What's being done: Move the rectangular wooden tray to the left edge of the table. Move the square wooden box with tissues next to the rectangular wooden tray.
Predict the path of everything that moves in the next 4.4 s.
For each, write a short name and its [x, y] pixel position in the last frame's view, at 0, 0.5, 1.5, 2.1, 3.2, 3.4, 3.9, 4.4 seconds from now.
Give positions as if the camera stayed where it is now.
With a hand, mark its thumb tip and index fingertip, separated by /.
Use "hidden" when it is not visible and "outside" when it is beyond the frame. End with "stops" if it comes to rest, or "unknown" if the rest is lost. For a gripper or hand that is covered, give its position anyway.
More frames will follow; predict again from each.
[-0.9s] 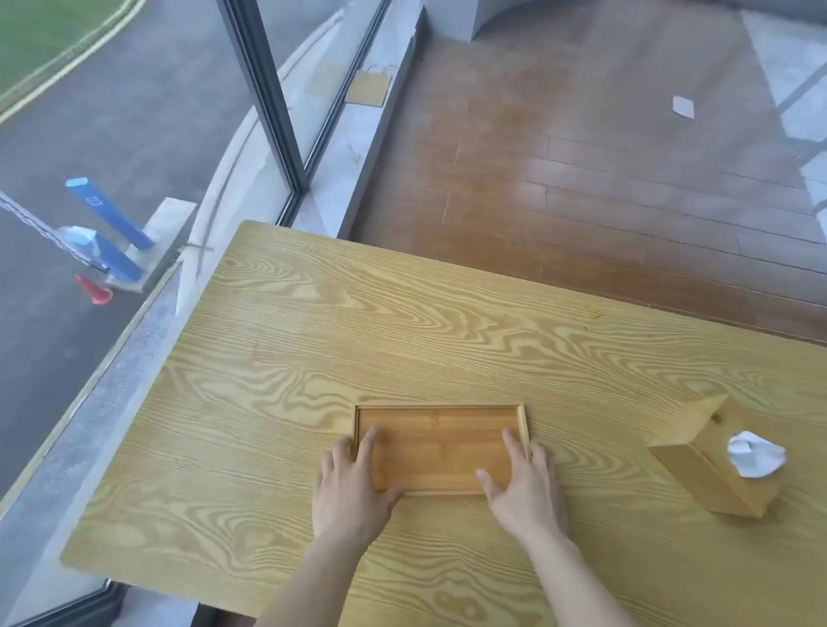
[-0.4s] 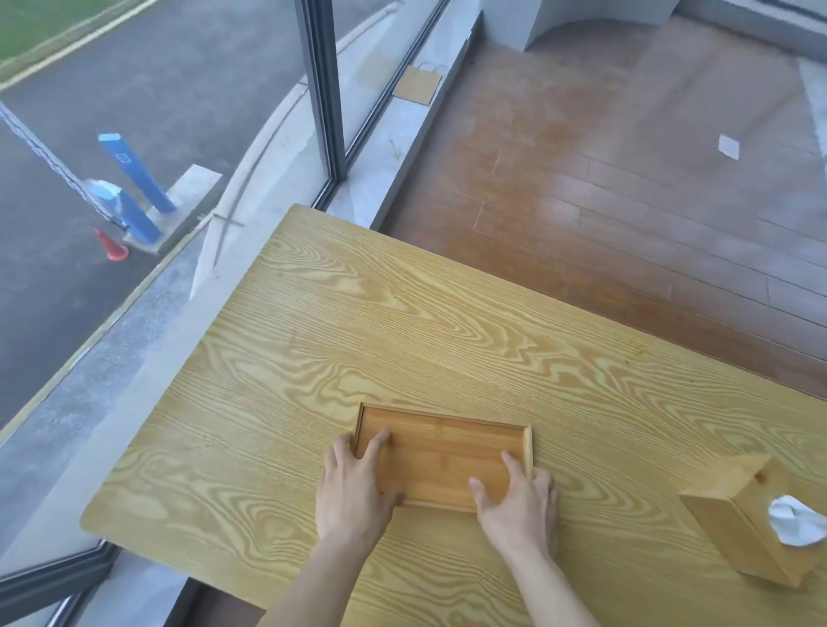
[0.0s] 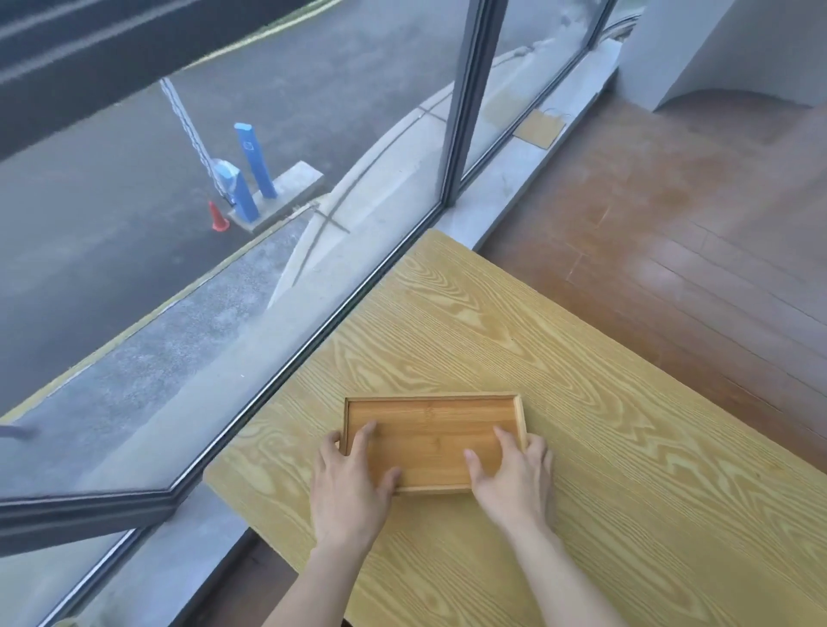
rectangular wooden tray: [434, 442] [358, 398] [360, 371] [357, 368] [356, 359] stops
left hand: [396, 468]/[371, 421] [328, 444]/[299, 411] [352, 421]/[329, 372] [352, 418]/[328, 369] [435, 395]/[416, 331] [503, 431]/[487, 355] outside/[755, 517] outside
right hand: [469, 452]/[499, 427] [373, 372]/[396, 346] [360, 405]/[374, 353] [358, 400]/[372, 349] [465, 402]/[517, 357] [540, 444]/[597, 403] outside outside

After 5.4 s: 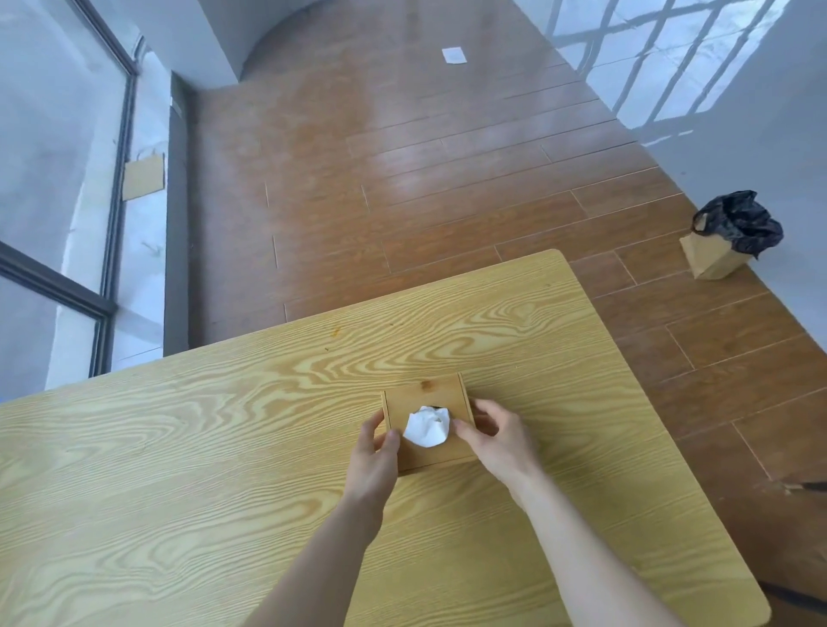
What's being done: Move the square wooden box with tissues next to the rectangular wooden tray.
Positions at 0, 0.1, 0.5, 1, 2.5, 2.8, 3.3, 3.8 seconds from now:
square wooden tissue box: [428, 423] [423, 425] [373, 429] [191, 448] outside outside outside outside
left hand: [396, 430]/[389, 412] [392, 431]/[384, 413] [331, 439]/[327, 419] [110, 472]/[120, 448] outside outside outside outside
right hand: [450, 422]/[462, 403] [446, 428]/[458, 407] [391, 440]/[399, 416] [179, 459]/[222, 420] outside outside outside outside

